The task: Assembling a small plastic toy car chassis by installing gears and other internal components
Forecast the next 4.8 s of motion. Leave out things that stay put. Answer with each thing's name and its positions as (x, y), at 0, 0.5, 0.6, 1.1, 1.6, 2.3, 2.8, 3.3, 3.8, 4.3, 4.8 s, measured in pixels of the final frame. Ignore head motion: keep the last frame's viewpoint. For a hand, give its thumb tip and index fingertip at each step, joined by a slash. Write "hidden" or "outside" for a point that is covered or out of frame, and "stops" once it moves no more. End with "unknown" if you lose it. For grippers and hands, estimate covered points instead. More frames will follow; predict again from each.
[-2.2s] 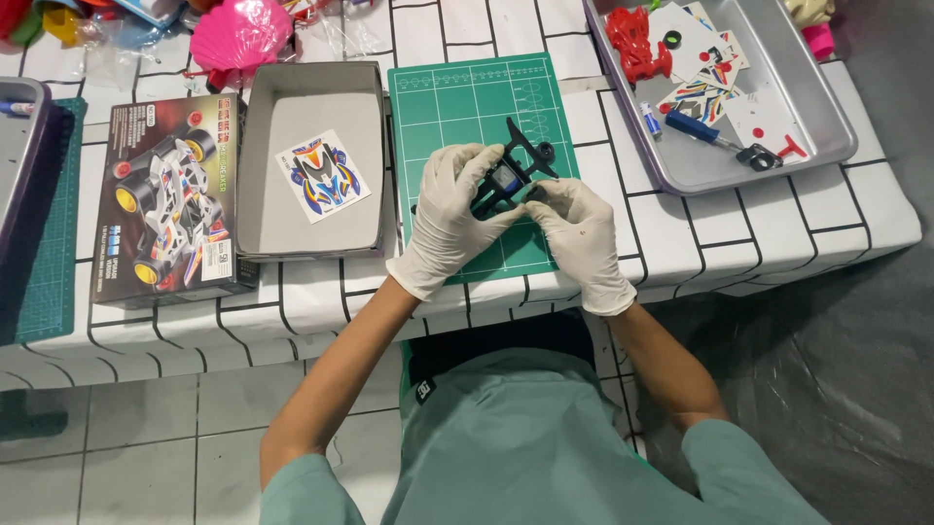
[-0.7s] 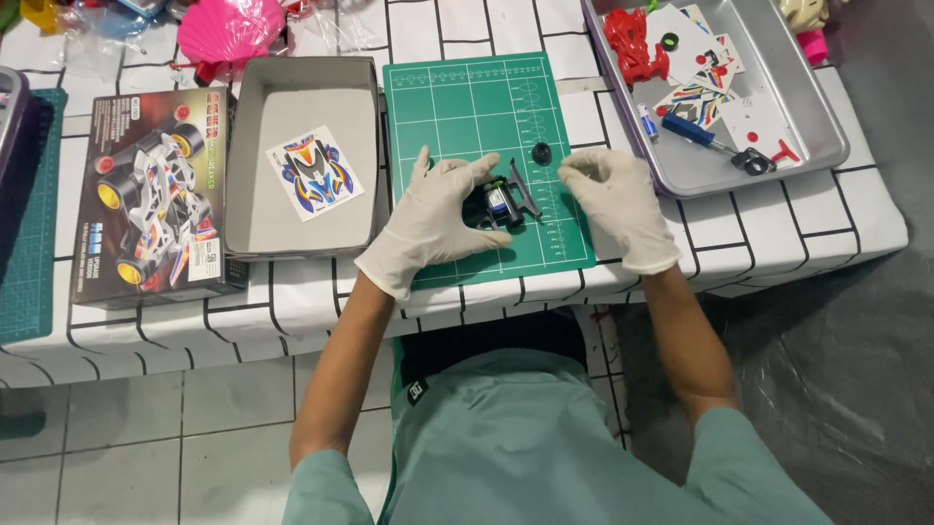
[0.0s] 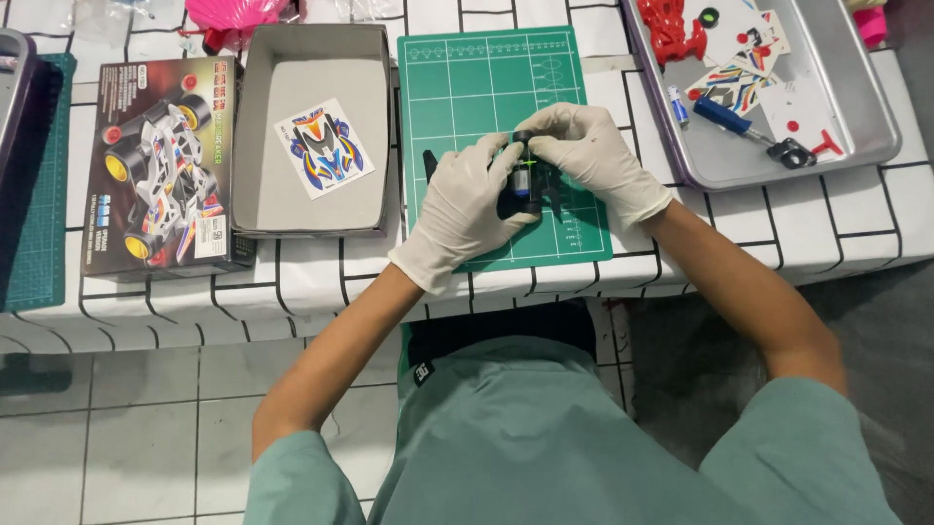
left hand: (533, 215)/(522, 142) (540, 209)/(520, 148) (540, 212)/(518, 149) (540, 214)/(520, 145) (534, 212)/(522, 148) (536, 212)/(523, 150) (536, 212)/(522, 152) (527, 218)/(505, 128) (510, 214)/(506, 129) stops
right hand: (528, 143)/(518, 125) (538, 143)/(528, 136) (539, 146)/(529, 135) (540, 149)/(534, 138) (538, 148)/(530, 138) (537, 150)/(532, 136) (539, 153)/(530, 145) (539, 154)/(537, 122) (516, 214)/(519, 117) (511, 209)/(519, 115) (515, 202)/(519, 125)

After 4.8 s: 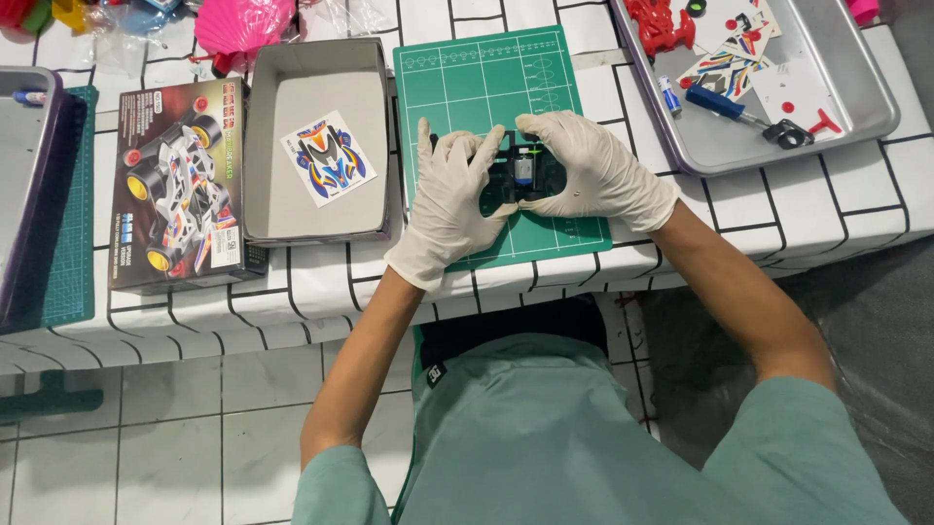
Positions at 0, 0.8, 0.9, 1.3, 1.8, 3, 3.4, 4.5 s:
black toy wheel: (785, 127) (785, 127) (785, 127) (785, 127) hidden (809, 90) (798, 94) outside
black wheel with green hub: (696, 7) (696, 7) (696, 7) (696, 7) (696, 7) (696, 7) (696, 7) outside
left hand: (512, 204)/(502, 126) (514, 208)/(490, 124) (517, 208)/(489, 128) (511, 193)/(476, 120) (514, 189)/(453, 109) (515, 186)/(454, 110) stops
right hand: (511, 198)/(510, 121) (518, 200)/(514, 106) (522, 196)/(513, 110) (527, 181)/(538, 90) (734, 88)/(727, 81) (807, 104)/(797, 83) (795, 109)/(783, 81) outside

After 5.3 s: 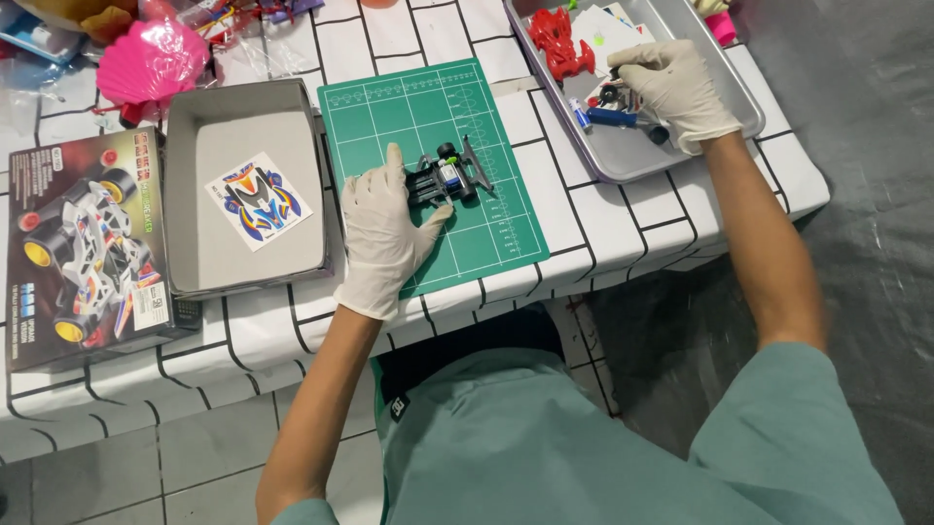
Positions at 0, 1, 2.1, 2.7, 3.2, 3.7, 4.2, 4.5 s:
black toy wheel: (614, 74) (616, 77) hidden (625, 71) (628, 61) (630, 61) (641, 50) (640, 52)
right hand: (625, 69)/(609, 59) (617, 84)/(603, 69) (604, 82)/(623, 99) (616, 89)/(612, 70) (607, 75)/(605, 58) (609, 71)/(612, 57) (633, 60)/(627, 30) (633, 56)/(628, 31)

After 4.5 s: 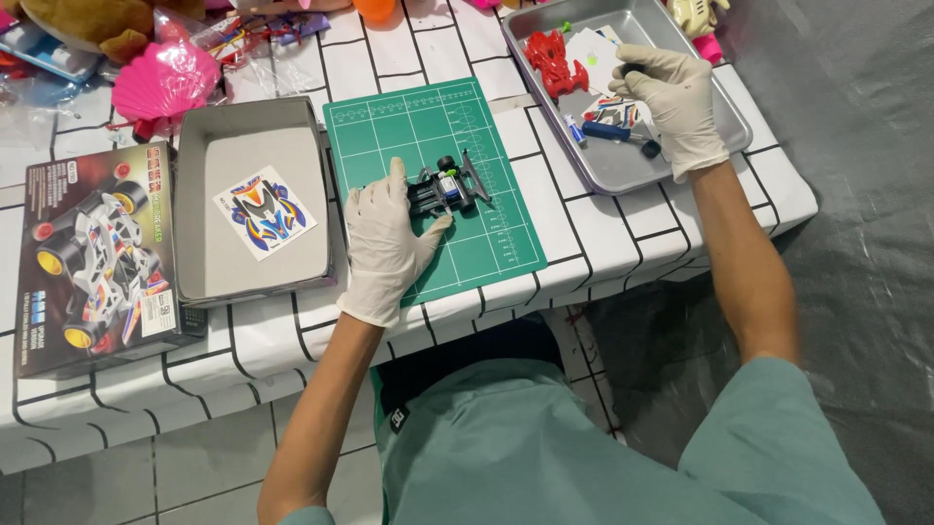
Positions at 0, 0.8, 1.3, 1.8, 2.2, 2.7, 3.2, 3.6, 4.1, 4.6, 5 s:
black toy tire: (651, 149) (651, 149) (651, 149) (653, 140) (587, 91) (580, 95) (583, 99) (579, 102) (577, 108) hidden hidden
right hand: (624, 74)/(618, 51) (630, 67)/(625, 60) (611, 115)/(619, 114) (660, 156)/(647, 140) (591, 103)/(570, 84) (587, 106)/(565, 105) (587, 97)/(568, 81) (589, 102)/(569, 89) (579, 99)/(572, 111) (613, 124)/(567, 99) (613, 127)/(567, 104)

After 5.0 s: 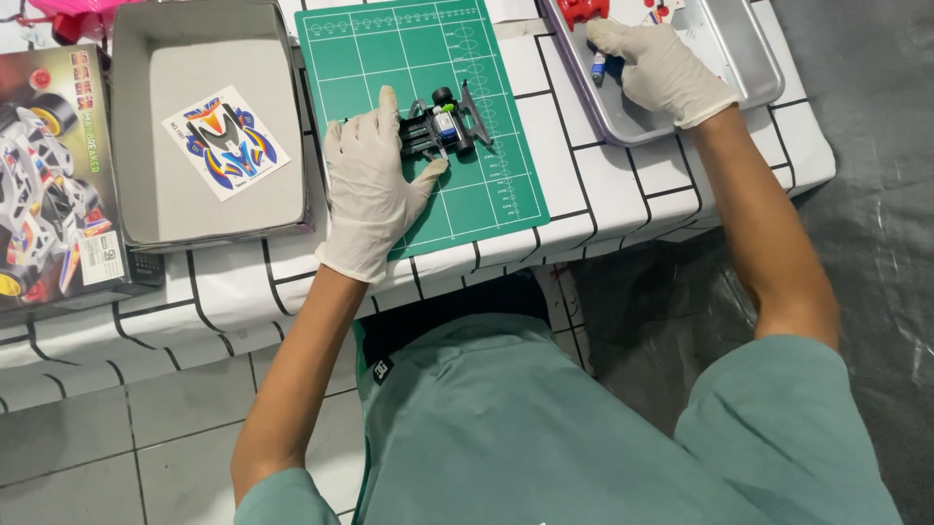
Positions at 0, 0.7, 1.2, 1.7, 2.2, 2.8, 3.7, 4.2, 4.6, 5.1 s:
black toy car chassis: (432, 130) (436, 129) (450, 129) (451, 131) (446, 131) (464, 136) (404, 152) stops
black toy wheel: hidden outside outside outside (667, 25) (647, 44) (512, 113) (484, 87) (481, 75) (472, 67)
left hand: (451, 161)/(384, 91) (447, 162)/(386, 91) (449, 163)/(385, 90) (448, 164)/(386, 91) (448, 164)/(384, 90) (451, 151)/(402, 88) (509, 121)/(506, 101) (485, 99)/(485, 66) (485, 92)/(482, 58) (477, 81)/(471, 55)
right hand: (635, 65)/(586, 33) outside (656, 3)/outside outside (635, 27)/outside (622, 54)/(638, 18) (523, 116)/(513, 95) (558, 100)/(530, 72) (647, 31)/(636, 24) (636, 1)/outside

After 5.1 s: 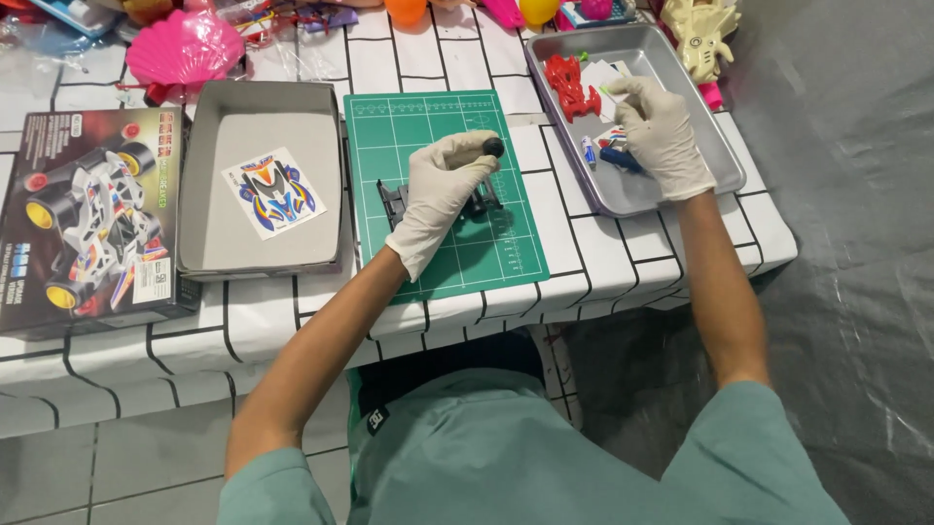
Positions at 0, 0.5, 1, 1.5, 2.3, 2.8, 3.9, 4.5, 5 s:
black toy car chassis: (455, 201) (455, 201) (455, 201) (455, 201) (455, 201) (455, 201) (466, 190) (466, 184) (461, 183)
thin metal axle: (607, 90) (496, 154) (494, 155) (494, 154) (492, 159) (526, 134) (473, 177) (450, 225) (448, 230)
left hand: (497, 158)/(494, 138) (506, 157)/(491, 138) (501, 152)/(488, 140) (499, 155)/(491, 147) (486, 159)/(480, 152) (495, 179)/(499, 169) (426, 241)/(414, 187) (432, 229)/(414, 182) (445, 245)/(412, 190)
right hand: (624, 108)/(614, 94) (508, 152)/(498, 159) (513, 154)/(495, 153) (508, 162)/(493, 157) (504, 158)/(496, 152) (495, 163)/(492, 135) (493, 203)/(481, 194) (473, 247)/(460, 242) (475, 239)/(460, 229)

